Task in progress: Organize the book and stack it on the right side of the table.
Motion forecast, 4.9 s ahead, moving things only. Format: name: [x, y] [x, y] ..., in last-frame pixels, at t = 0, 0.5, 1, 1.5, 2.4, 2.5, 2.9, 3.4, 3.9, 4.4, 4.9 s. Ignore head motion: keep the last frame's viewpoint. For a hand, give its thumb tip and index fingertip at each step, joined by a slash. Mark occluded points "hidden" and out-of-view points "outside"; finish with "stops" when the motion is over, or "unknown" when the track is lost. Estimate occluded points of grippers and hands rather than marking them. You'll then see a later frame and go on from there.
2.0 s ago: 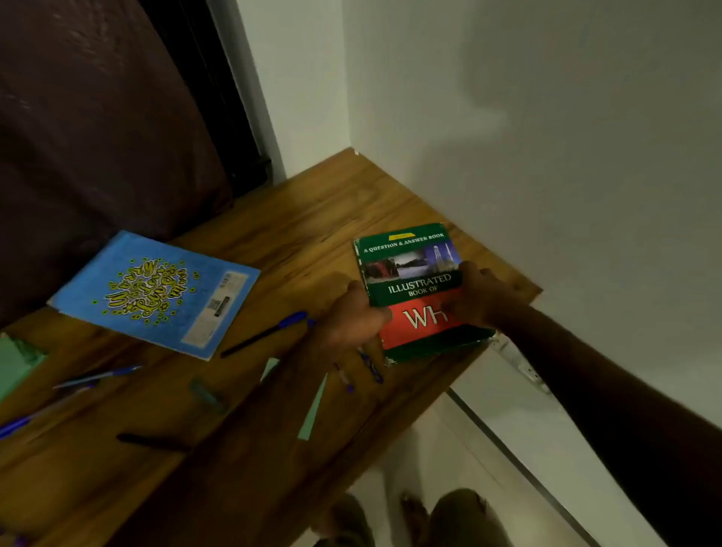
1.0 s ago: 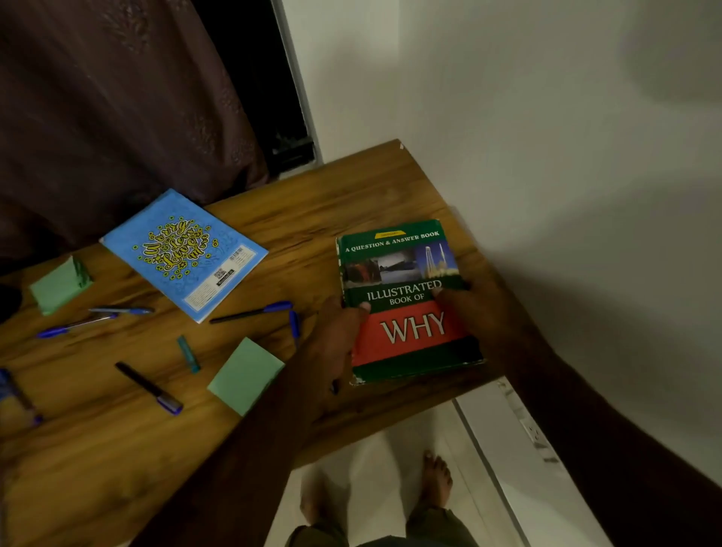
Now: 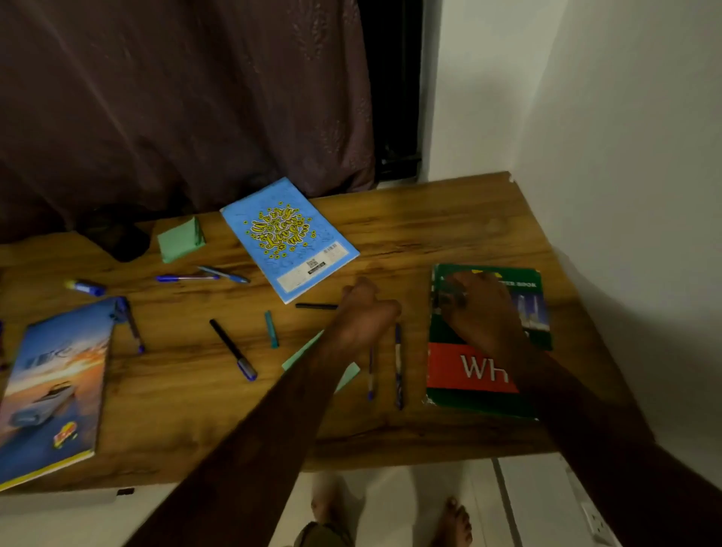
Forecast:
blue 'Skiing Alpine' notebook: [288, 238] [288, 234] [296, 236] [253, 202] [332, 229] [340, 236] [349, 231] [360, 226] [440, 301] [494, 340] [489, 343]
left hand: [399, 305]/[382, 290] [283, 285]/[279, 259] [286, 299]/[283, 277] [234, 175]/[252, 191] [283, 265]/[289, 237] [282, 245]/[301, 228] [298, 226]/[323, 205] [265, 193]/[314, 206] [393, 299]/[394, 270] [456, 342]/[452, 309] [440, 347]/[434, 313]
right hand: [435, 303]/[442, 287] [333, 272]/[341, 258] [327, 249]/[338, 241] [277, 229]/[269, 201] [358, 230]/[365, 212] [368, 235]/[355, 226] unknown

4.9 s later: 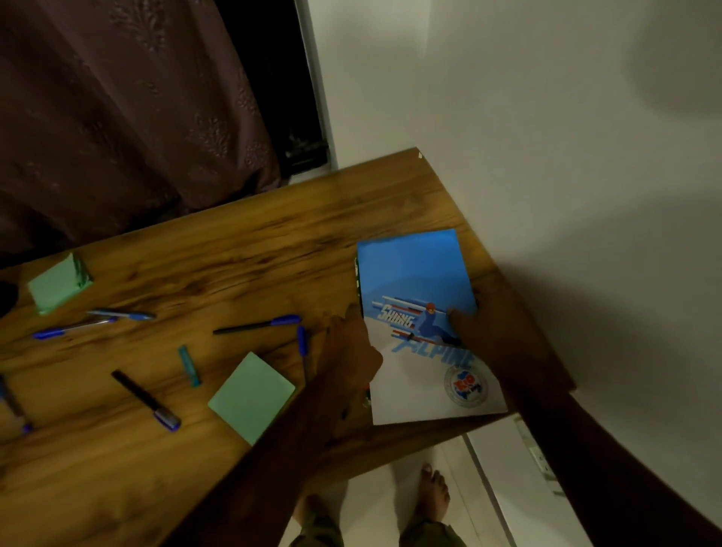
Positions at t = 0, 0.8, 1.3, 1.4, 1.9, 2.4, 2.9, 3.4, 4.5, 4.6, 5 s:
blue 'Skiing Alpine' notebook: [424, 324] [450, 265] [450, 265] [450, 265] [450, 265] [450, 265] [450, 265] [450, 265] [450, 265] [450, 265] hidden
'The Quiet Ride' car notebook: outside outside outside outside outside outside outside outside [406, 313] [418, 323] [422, 324]
left hand: [373, 344]/[362, 310] [219, 385]/[180, 345] outside outside outside outside outside outside unknown
right hand: [445, 311]/[465, 280] [243, 370]/[248, 315] outside outside outside outside unknown

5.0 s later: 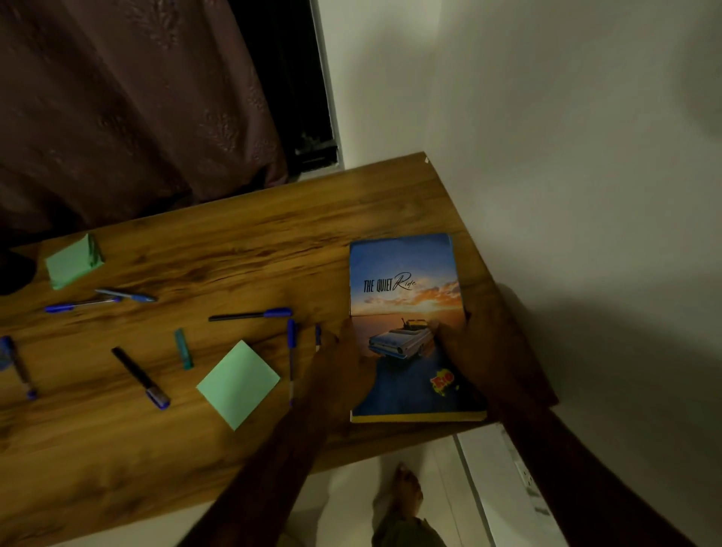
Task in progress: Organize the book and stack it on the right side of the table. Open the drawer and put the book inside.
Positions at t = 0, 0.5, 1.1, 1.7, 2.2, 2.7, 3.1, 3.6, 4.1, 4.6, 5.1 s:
wooden drawer: hidden hidden hidden [329, 460] [329, 460] [329, 460] [329, 460] [329, 460] [328, 462] [328, 465] [330, 501]
left hand: [371, 348]/[366, 325] [368, 352]/[359, 323] [348, 409]/[349, 401] outside/[303, 473] outside/[309, 473] outside/[308, 468] [299, 539]/[298, 516] [298, 489]/[299, 485] [296, 482]/[287, 473] [295, 484]/[286, 477] outside
right hand: [428, 320]/[449, 309] [442, 331]/[456, 327] [463, 364]/[480, 357] [378, 535]/[378, 458] [376, 533]/[356, 454] [372, 530]/[360, 464] [382, 524]/[381, 504] [384, 462]/[383, 454] [384, 452]/[386, 443] [387, 457]/[385, 443] [405, 533]/[405, 502]

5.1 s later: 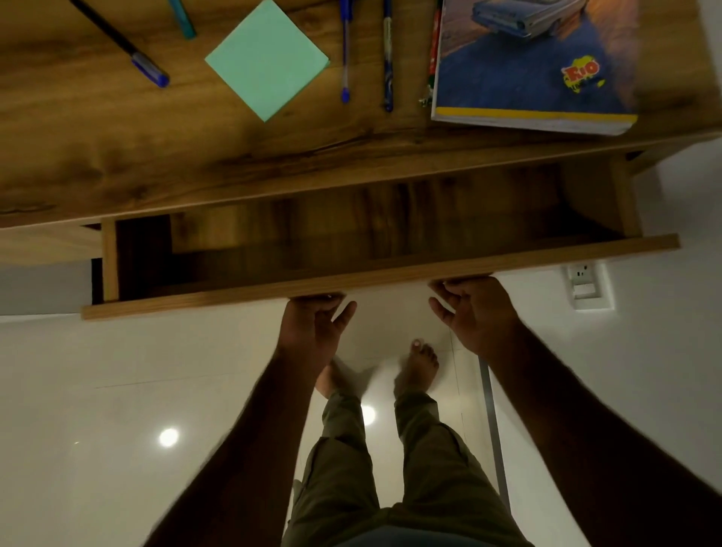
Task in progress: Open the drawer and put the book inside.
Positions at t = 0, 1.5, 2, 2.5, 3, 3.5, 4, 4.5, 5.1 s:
green and red 'Book of Why' book: hidden hidden hidden hidden hidden hidden hidden outside [621, 24]
'The Quiet Ride' car notebook: [536, 28] [536, 28] [536, 28] [536, 28] [536, 28] outside outside outside [494, 31]
wooden drawer: [378, 237] [384, 323] stops
left hand: [341, 308]/[332, 289] [344, 441]/[345, 437] [331, 531]/[361, 509] [330, 500]/[365, 435] [438, 146]/[444, 125] [460, 79]/[452, 72] [486, 20]/[457, 43] [450, 21]/[424, 9] [422, 78]/[397, 58]
right hand: [445, 291]/[448, 266] [458, 433]/[450, 418] [450, 506]/[430, 479] [489, 440]/[449, 409] [656, 125]/[669, 98] [588, 74]/[608, 50] [601, 58]/[601, 33] [627, 48]/[611, 55] [601, 98]/[636, 71]

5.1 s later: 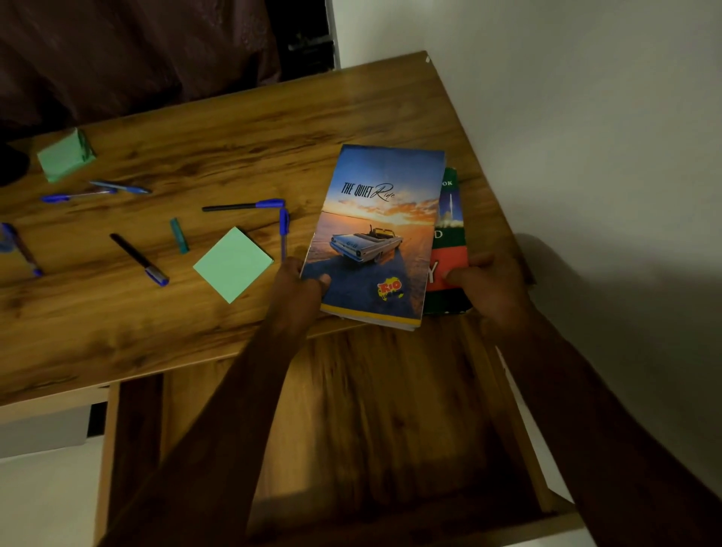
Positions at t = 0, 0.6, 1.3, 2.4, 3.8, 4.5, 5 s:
green and red 'Book of Why' book: [440, 237] [470, 203] [381, 223] [392, 282] [413, 400] [420, 399] [422, 397]
'The Quiet Ride' car notebook: [376, 235] [364, 226] [369, 255] [386, 397] [423, 497] [421, 503] [420, 502]
left hand: [327, 274]/[313, 260] [326, 277]/[312, 262] [308, 264]/[323, 264] [335, 355]/[311, 316] [366, 415]/[366, 408] [387, 424]/[380, 418] [408, 446]/[398, 396]
right hand: [443, 275]/[455, 262] [507, 198]/[512, 179] [433, 229]/[429, 224] [443, 284]/[433, 269] [429, 375]/[441, 363] [399, 441]/[396, 381] [406, 454]/[394, 379]

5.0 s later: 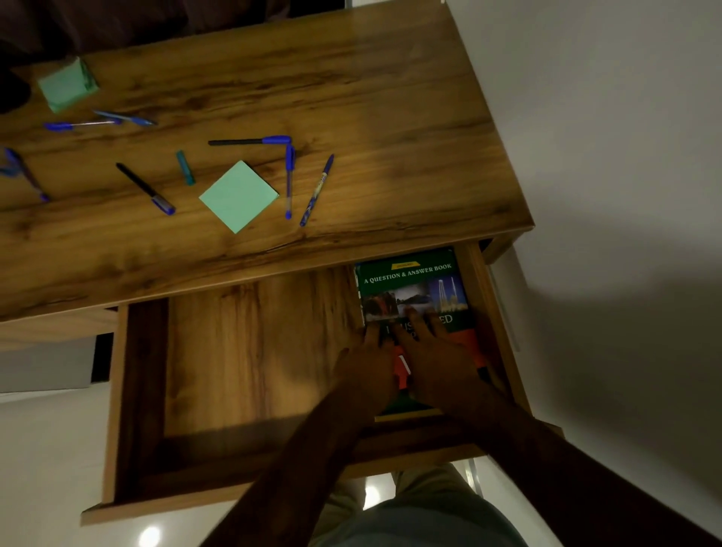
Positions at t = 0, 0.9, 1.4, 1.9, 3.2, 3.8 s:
green and red 'Book of Why' book: [417, 327] [406, 349] [406, 349] [406, 349] hidden hidden
'The Quiet Ride' car notebook: [411, 414] [379, 276] [379, 276] hidden hidden hidden
wooden drawer: [310, 378] [310, 378] [302, 380] [309, 343] [312, 282] [316, 278]
left hand: [402, 374]/[395, 330] [258, 484]/[264, 487] [256, 487]/[276, 471] [259, 408]/[278, 411] [266, 297]/[273, 284] [277, 296]/[286, 297]
right hand: [399, 382]/[392, 315] [323, 476]/[321, 472] [365, 482]/[355, 479] [355, 396]/[353, 393] [328, 291]/[331, 274] [334, 285]/[332, 292]

